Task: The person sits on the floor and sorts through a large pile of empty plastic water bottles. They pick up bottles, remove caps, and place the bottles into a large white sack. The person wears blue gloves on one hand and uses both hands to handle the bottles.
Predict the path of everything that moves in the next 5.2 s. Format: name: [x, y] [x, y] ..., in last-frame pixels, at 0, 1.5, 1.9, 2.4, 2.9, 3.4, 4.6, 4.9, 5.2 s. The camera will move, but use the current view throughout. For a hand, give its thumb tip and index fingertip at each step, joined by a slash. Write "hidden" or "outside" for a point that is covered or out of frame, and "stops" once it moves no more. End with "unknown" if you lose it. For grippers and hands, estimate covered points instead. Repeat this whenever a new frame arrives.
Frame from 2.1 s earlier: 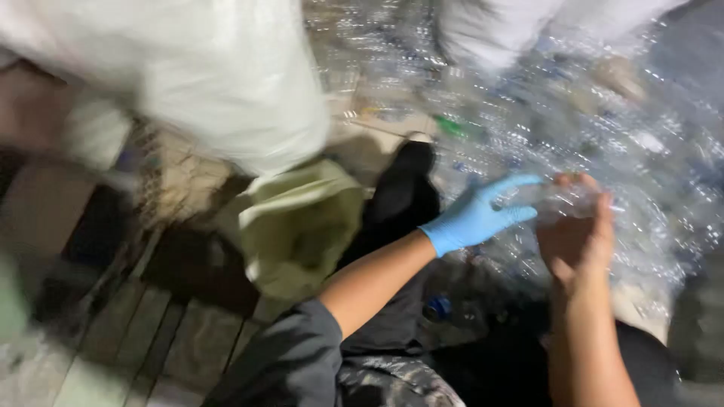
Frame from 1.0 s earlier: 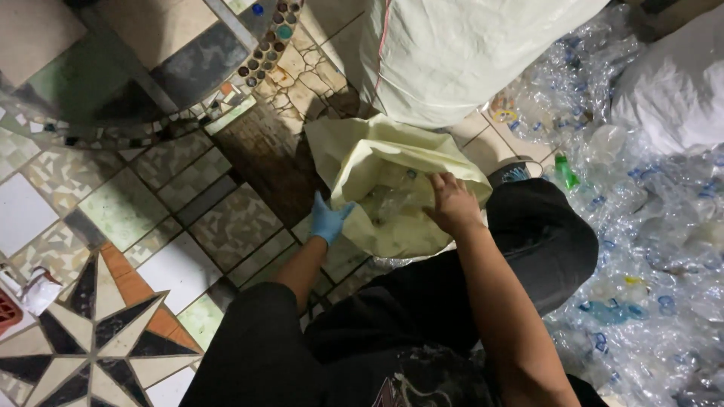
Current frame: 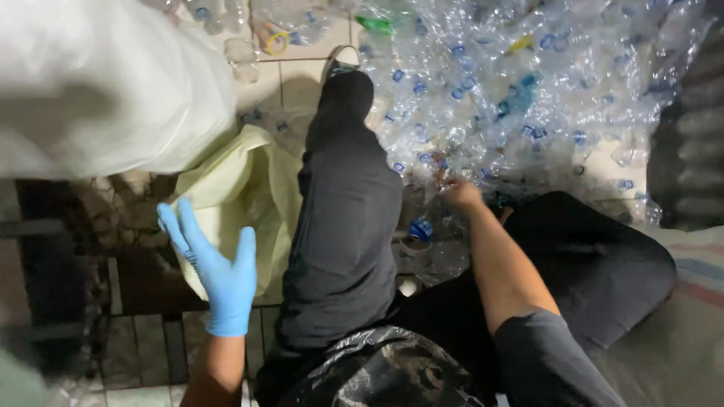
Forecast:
small clear bottle with blue neck ring: hidden [458, 180] [478, 192] [478, 197] [475, 172] [463, 172] hidden hidden hidden
left hand: [251, 227]/[185, 201] [457, 156]/[475, 174] [458, 181]/[480, 194] [473, 198]/[476, 203] [468, 196]/[472, 167] [461, 189]/[445, 154] [250, 215]/[234, 197] [319, 164]/[302, 133] [513, 117]/[528, 74]
right hand: [446, 190]/[444, 186] [522, 169]/[538, 141] [514, 191]/[506, 140] [503, 188]/[504, 143] [476, 177]/[493, 153] [508, 189]/[537, 145] [492, 176]/[487, 158] [484, 153]/[485, 142] [447, 181]/[444, 174]

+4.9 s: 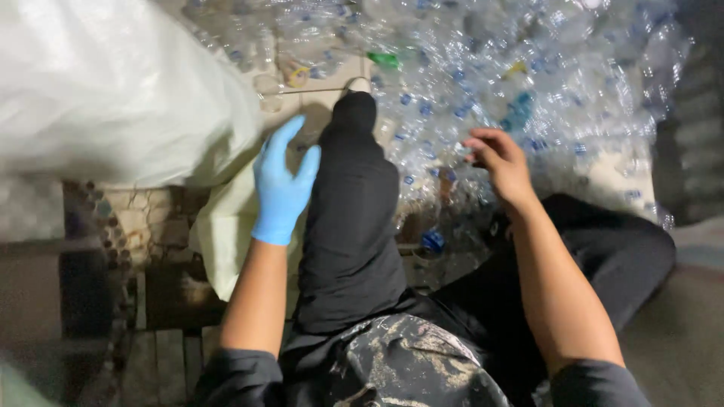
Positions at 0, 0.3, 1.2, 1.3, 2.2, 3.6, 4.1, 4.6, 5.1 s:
crushed blue can: [432, 241] [432, 241] [430, 229] [430, 228] [485, 104] [409, 99] [220, 193] [264, 229] hidden
left hand: [320, 149]/[303, 121] [489, 94]/[498, 54] [490, 101]/[493, 60] [480, 99]/[487, 61] [497, 113]/[485, 93] [423, 105]/[406, 77] [221, 197]/[215, 174] [248, 201]/[223, 174] [470, 103]/[463, 41]
right hand: [476, 142]/[476, 132] [449, 179]/[445, 173] [429, 237]/[441, 232] [429, 238]/[446, 235] [489, 130]/[495, 108] [477, 142]/[493, 99] [473, 171]/[472, 151] [475, 179]/[473, 162] [460, 213]/[456, 201]

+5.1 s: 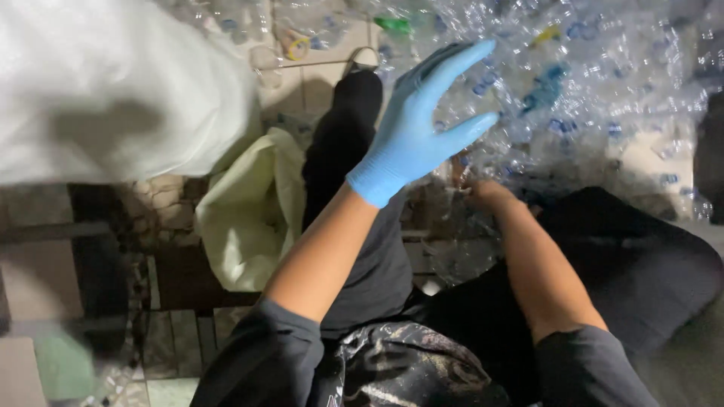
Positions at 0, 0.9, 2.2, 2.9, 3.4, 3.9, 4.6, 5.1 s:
small clear jar: hidden hidden [458, 116] [462, 110] [471, 108] [472, 129] [465, 130] [463, 125]
clear rectangular plastic tub: hidden hidden [485, 154] [498, 154] [500, 154] [490, 157] [523, 94] [543, 76]
left hand: [492, 119]/[488, 46] [508, 81]/[512, 41] [487, 153]/[486, 115] [508, 124]/[492, 98] [506, 136]/[501, 95] [514, 160]/[525, 113] [506, 160]/[524, 112] [506, 154]/[515, 106]
right hand: [470, 204]/[465, 189] [445, 190]/[452, 192] [551, 147]/[553, 146] [568, 153]/[569, 153] [568, 150]/[571, 151] [555, 149]/[559, 151] [588, 127]/[603, 124] [634, 119]/[640, 115]

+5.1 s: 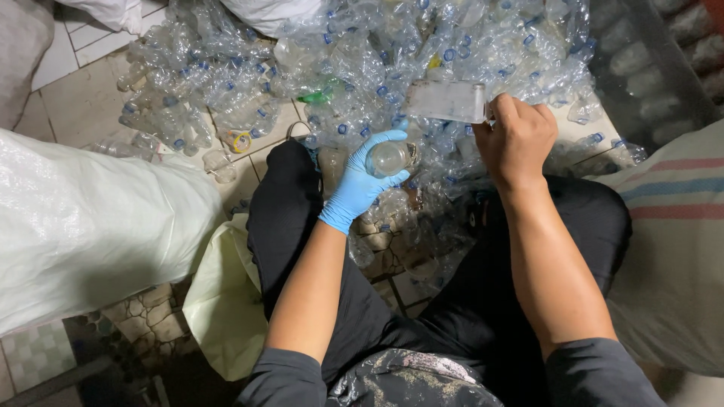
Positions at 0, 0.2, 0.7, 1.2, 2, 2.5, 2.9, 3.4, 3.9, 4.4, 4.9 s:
small pale yellow sack: [225, 298] [225, 298] [225, 298] [225, 298] [241, 280] [262, 274] [264, 273] [252, 277] [220, 288] stops
small clear jar: [390, 159] [391, 159] [390, 153] [220, 175] [259, 268] [259, 268] [259, 268] hidden hidden hidden hidden
clear rectangular plastic tub: [447, 102] [447, 101] [455, 116] [481, 104] [472, 104] [325, 40] [223, 184] [246, 277] hidden hidden hidden
left hand: [412, 177]/[402, 136] [412, 177]/[402, 136] [408, 175]/[400, 132] [151, 213]/[164, 193] [212, 292]/[212, 290] [223, 315]/[212, 319] [244, 339]/[237, 347] [227, 340]/[218, 348] [281, 185]/[224, 152] [369, 79]/[318, 40] [353, 81]/[295, 42]
right hand: [499, 121]/[496, 118] [496, 124]/[497, 119] [485, 128]/[498, 126] [501, 121]/[508, 126] [489, 126]/[495, 128] [329, 74]/[325, 72] [208, 253]/[196, 246] [283, 158]/[270, 143] [426, 159]/[422, 153] [402, 217]/[403, 210] [378, 202]/[391, 196]

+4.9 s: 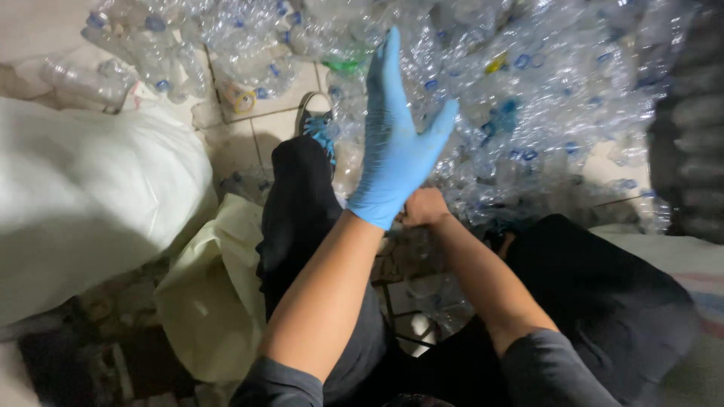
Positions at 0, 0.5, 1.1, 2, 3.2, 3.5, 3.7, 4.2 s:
large crumpled clear bottle with blue neck ring: hidden [478, 203] [454, 236] [481, 211] [471, 277] [479, 252] [475, 238] [451, 215]
left hand: [450, 105]/[390, 36] [481, 227]/[469, 136] [437, 202]/[466, 214] [489, 245]/[472, 176] [466, 231]/[470, 260] [466, 221]/[475, 224] [473, 243]/[473, 209] [468, 235]/[472, 206]
right hand: [399, 209]/[413, 202] [505, 178]/[518, 198] [496, 256]/[514, 175] [483, 185]/[510, 161] [511, 308]/[507, 229] [512, 257]/[509, 216] [489, 242]/[495, 205] [457, 208]/[465, 175]

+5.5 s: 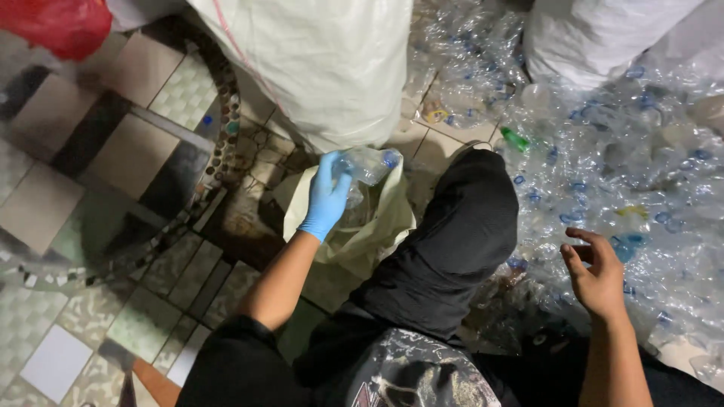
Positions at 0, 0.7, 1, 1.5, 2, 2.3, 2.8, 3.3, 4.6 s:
large crumpled clear bottle with blue neck ring: [365, 165] [356, 219] stops
crumpled clear plastic bottle: hidden hidden hidden hidden [542, 277] [557, 259] [620, 221] [622, 227] [604, 201]
left hand: [347, 178]/[342, 156] [337, 219]/[326, 193] [412, 193]/[407, 157] [610, 180]/[630, 134] [600, 184]/[609, 152] [586, 206]/[592, 176] [600, 232]/[598, 223] [596, 226]/[601, 245] [581, 215]/[595, 191]
right hand: [564, 250]/[570, 234] [544, 265]/[543, 253] [546, 268]/[548, 258] [540, 273]/[543, 271] [544, 281]/[560, 274] [570, 252]/[576, 262] [669, 236]/[660, 222] [662, 248]/[679, 202] [610, 218]/[643, 197]

